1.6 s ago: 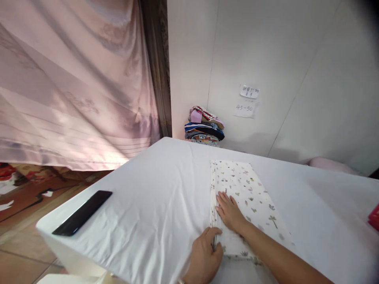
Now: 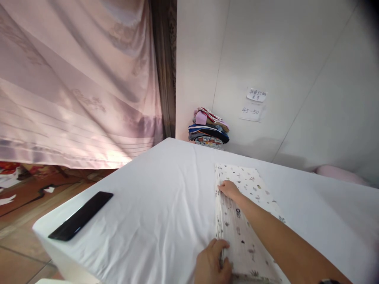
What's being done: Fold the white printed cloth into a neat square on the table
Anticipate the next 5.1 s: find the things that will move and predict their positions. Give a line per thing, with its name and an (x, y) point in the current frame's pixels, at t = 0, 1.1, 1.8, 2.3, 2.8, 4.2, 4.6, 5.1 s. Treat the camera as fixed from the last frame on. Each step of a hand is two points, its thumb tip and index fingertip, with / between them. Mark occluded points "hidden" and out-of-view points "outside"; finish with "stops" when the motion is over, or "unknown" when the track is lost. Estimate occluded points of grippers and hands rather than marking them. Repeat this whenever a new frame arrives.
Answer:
right hand: (220, 187)/(222, 191) (219, 187)/(222, 191) (220, 188)/(221, 191) (217, 185)/(221, 188) (219, 189)/(218, 188) (216, 175)/(215, 172) (215, 172)/(214, 171) (213, 171)/(213, 166)

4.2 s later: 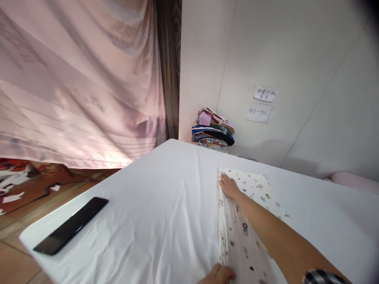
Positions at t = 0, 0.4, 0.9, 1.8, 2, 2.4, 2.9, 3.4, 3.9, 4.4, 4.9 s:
white printed cloth: (253, 223) (252, 223) (250, 224) (262, 233) (264, 235) (270, 239) (267, 237) (269, 255) (271, 255) (281, 278) (282, 281)
right hand: (220, 181)/(219, 178) (220, 178)/(218, 176) (217, 177)/(217, 170) outside/(258, 280) outside outside outside outside outside outside outside

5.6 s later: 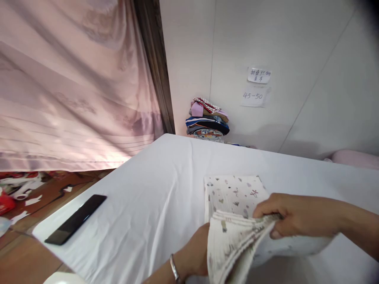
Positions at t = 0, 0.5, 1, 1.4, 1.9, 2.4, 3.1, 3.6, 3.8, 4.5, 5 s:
white printed cloth: (246, 227) (248, 204) (244, 205) (240, 204) (243, 204) (240, 203) (241, 202) (247, 215) (247, 215) (238, 209) (241, 211)
left hand: (228, 268)/(231, 239) (213, 207)/(223, 213) (219, 222)/(220, 215) (215, 209)/(216, 212) (214, 209)/(214, 211) (213, 208)/(212, 210) (212, 208)/(211, 210) (214, 217)/(212, 219) (218, 206)/(213, 209) (210, 194)/(208, 198) (213, 194)/(209, 187)
right hand: (278, 237)/(264, 233) (245, 176)/(240, 176) (236, 176)/(233, 178) (232, 177)/(229, 179) (251, 177)/(252, 173) (261, 187)/(262, 189) (278, 214)/(278, 201) (287, 229)/(284, 212) (284, 215)/(283, 203) (262, 195)/(262, 184) (260, 196)/(259, 183)

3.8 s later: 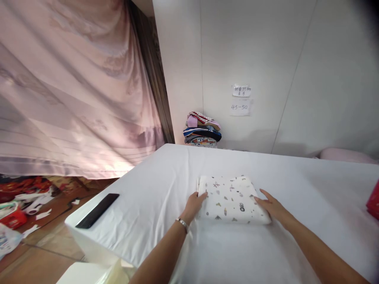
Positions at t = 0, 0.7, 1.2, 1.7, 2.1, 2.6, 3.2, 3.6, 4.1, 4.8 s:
left hand: (207, 193)/(204, 198) (202, 186)/(200, 190) (203, 186)/(201, 180) (209, 180)/(210, 178) (208, 175)/(207, 177) (212, 177)/(215, 175) (221, 186)/(221, 178) (219, 181)/(220, 177) (218, 176)/(219, 177) (216, 175)/(216, 176)
right hand: (256, 195)/(260, 189) (245, 185)/(246, 177) (242, 186)/(242, 176) (239, 178)/(235, 179) (237, 174)/(236, 176) (236, 174)/(235, 176) (226, 187)/(225, 178) (235, 178)/(232, 174) (235, 176)/(233, 175) (236, 173)/(234, 174)

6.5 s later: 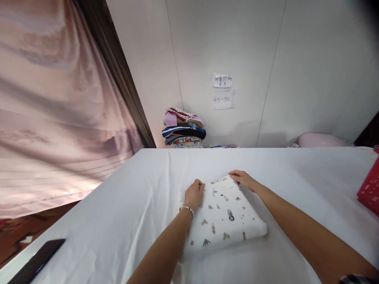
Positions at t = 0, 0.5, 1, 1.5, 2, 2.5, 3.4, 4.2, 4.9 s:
white printed cloth: (220, 213) (220, 214) (220, 214) (219, 213) (219, 213) (219, 213) (217, 211) (217, 224) (212, 186)
left hand: (203, 185)/(202, 187) (203, 185)/(202, 187) (203, 185)/(202, 187) (203, 185)/(202, 187) (202, 185)/(202, 186) (202, 185)/(202, 186) (201, 188)/(199, 190) (202, 196)/(200, 188) (194, 209)/(197, 201)
right hand: (231, 177)/(229, 177) (231, 176)/(230, 177) (233, 181)/(232, 180) (231, 175)/(232, 176) (230, 178)/(232, 179) (219, 199)/(218, 184) (221, 188)/(219, 184) (226, 196)/(223, 188) (255, 206)/(238, 194)

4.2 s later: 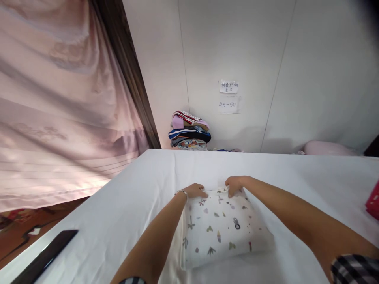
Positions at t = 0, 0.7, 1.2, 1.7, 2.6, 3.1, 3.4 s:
white printed cloth: (221, 225) (218, 186) (222, 217) (222, 214) (222, 216) (223, 217) (223, 214)
left hand: (207, 197)/(205, 189) (201, 207)/(204, 200) (197, 239)/(201, 231) (185, 235)/(188, 223) (183, 234)/(187, 222) (185, 237)/(180, 219) (188, 232)/(183, 219)
right hand: (231, 198)/(228, 190) (260, 207)/(243, 195) (263, 249)/(249, 233) (263, 230)/(270, 242) (260, 234)/(269, 248) (261, 236)/(263, 225) (260, 236)/(262, 224)

